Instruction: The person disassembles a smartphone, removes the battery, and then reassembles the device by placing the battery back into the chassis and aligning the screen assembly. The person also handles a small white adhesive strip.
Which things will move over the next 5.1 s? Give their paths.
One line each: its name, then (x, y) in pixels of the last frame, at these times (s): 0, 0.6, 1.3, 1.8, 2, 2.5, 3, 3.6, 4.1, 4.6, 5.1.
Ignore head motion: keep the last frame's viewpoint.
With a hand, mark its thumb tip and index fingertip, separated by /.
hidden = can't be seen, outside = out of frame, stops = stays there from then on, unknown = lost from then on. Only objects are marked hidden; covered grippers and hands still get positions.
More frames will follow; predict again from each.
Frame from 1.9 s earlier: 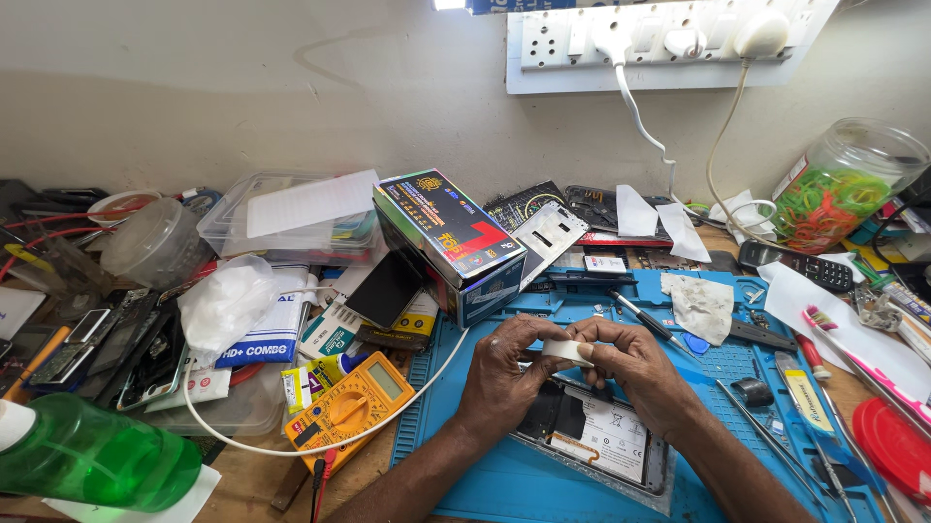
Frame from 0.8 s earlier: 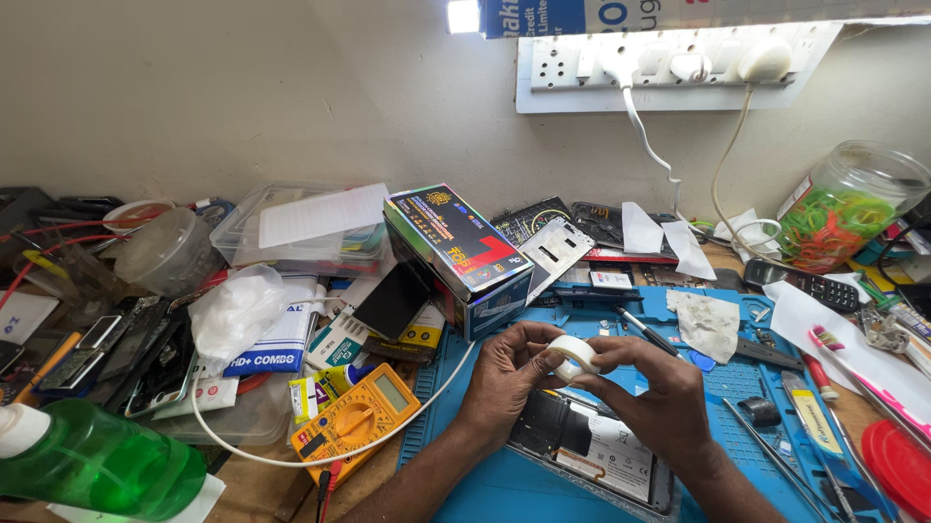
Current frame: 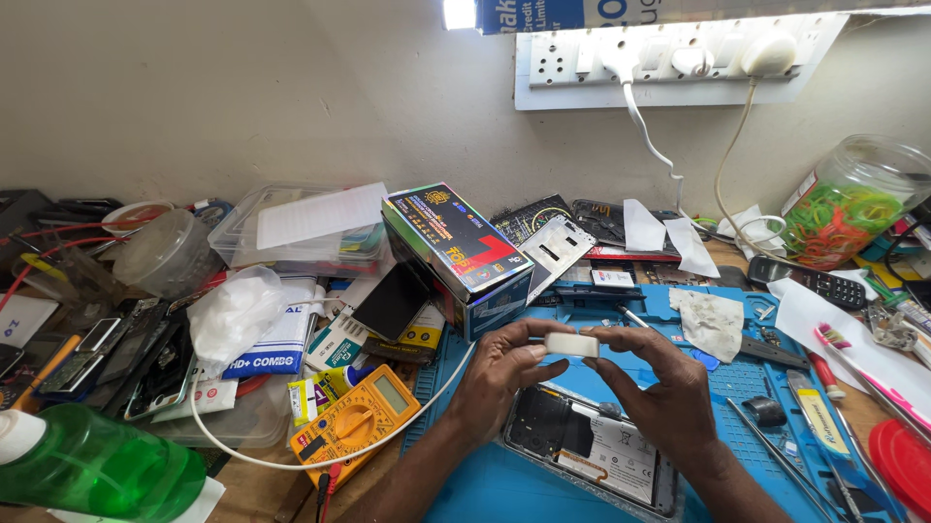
small white tape roll: (570, 346) (561, 362) (563, 360) (569, 365) (570, 365) (569, 361) (569, 357) (568, 366) (568, 372) stops
left hand: (549, 350)/(562, 336) (547, 351)/(553, 358) (548, 351)/(562, 356) (567, 361)/(564, 369) (567, 362)/(565, 372) (551, 348)/(569, 357) (542, 337)/(571, 344) (555, 356)/(566, 363) (557, 361)/(569, 369) (555, 363)/(569, 369) (556, 373)/(570, 374)
right hand: (591, 369)/(596, 336) (580, 379)/(588, 338) (585, 374)/(582, 338) (588, 370)/(573, 355) (588, 369)/(574, 360) (594, 364)/(575, 359) (593, 366)/(575, 357) (578, 389)/(572, 351) (572, 396)/(565, 355) stops

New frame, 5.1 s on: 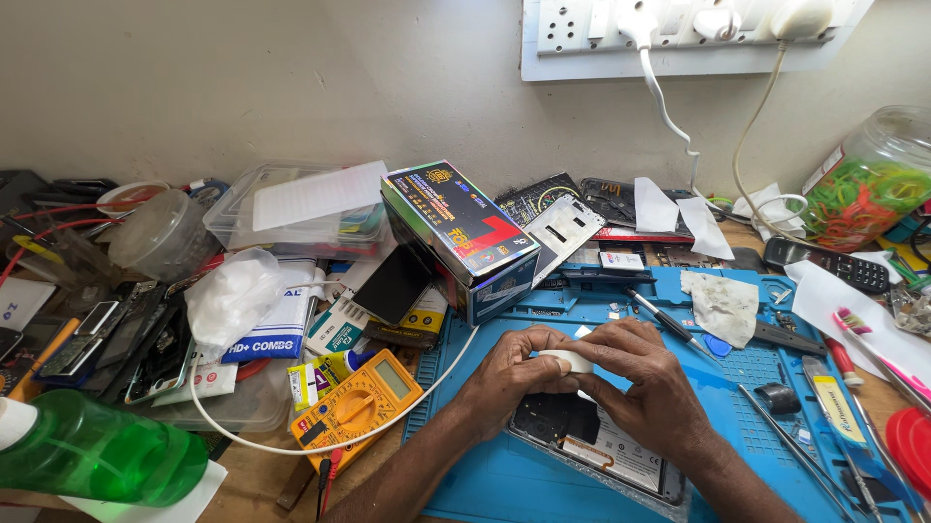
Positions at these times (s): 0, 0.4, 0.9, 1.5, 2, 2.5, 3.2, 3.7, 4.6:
small white tape roll: (567, 362) (569, 360) (568, 360) (570, 363) (567, 362) (568, 362) (566, 334) (570, 341) (562, 329)
left hand: (561, 361)/(576, 362) (559, 356)/(575, 362) (561, 355)/(573, 368) (559, 352)/(566, 371) (554, 350)/(566, 366) (562, 350)/(566, 373) (577, 350)/(573, 345) (578, 353)/(574, 348) (578, 343)/(569, 340)
right hand: (573, 386)/(564, 344) (574, 385)/(565, 342) (574, 387)/(564, 344) (573, 389)/(561, 346) (572, 390)/(560, 346) (572, 389)/(564, 348) (593, 348)/(592, 338) (602, 341)/(606, 339) (594, 340)/(595, 329)

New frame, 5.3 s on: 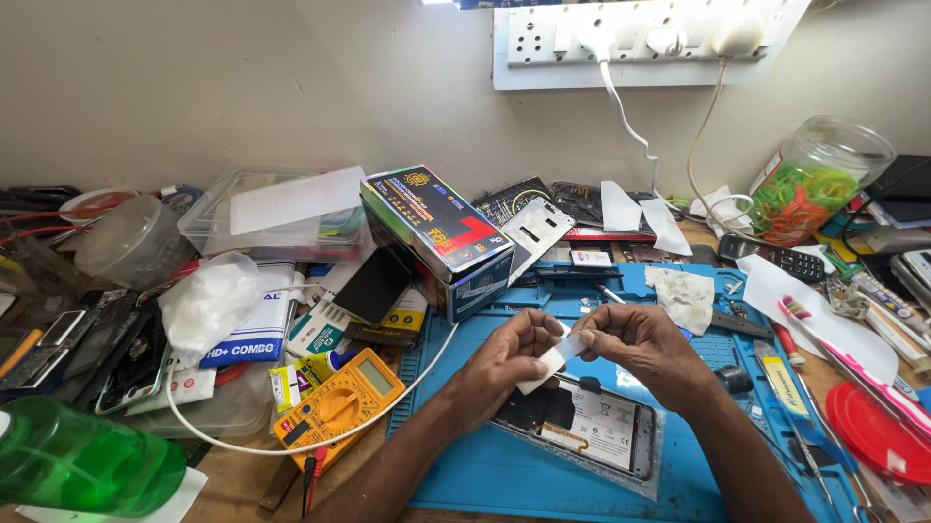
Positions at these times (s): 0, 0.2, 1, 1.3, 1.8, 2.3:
small white tape roll: (540, 370) (549, 361) (567, 349) (562, 320) (550, 307) (526, 298)
left hand: (545, 371)/(559, 336) (565, 371)/(563, 336) (577, 374)/(584, 320) (575, 343)/(579, 283) (559, 325)/(556, 273) (541, 313)/(535, 263)
right hand: (586, 338)/(578, 342) (587, 340)/(581, 343) (732, 393)/(726, 373) (755, 356)/(745, 337) (822, 481)/(829, 448) (605, 487)/(589, 399)

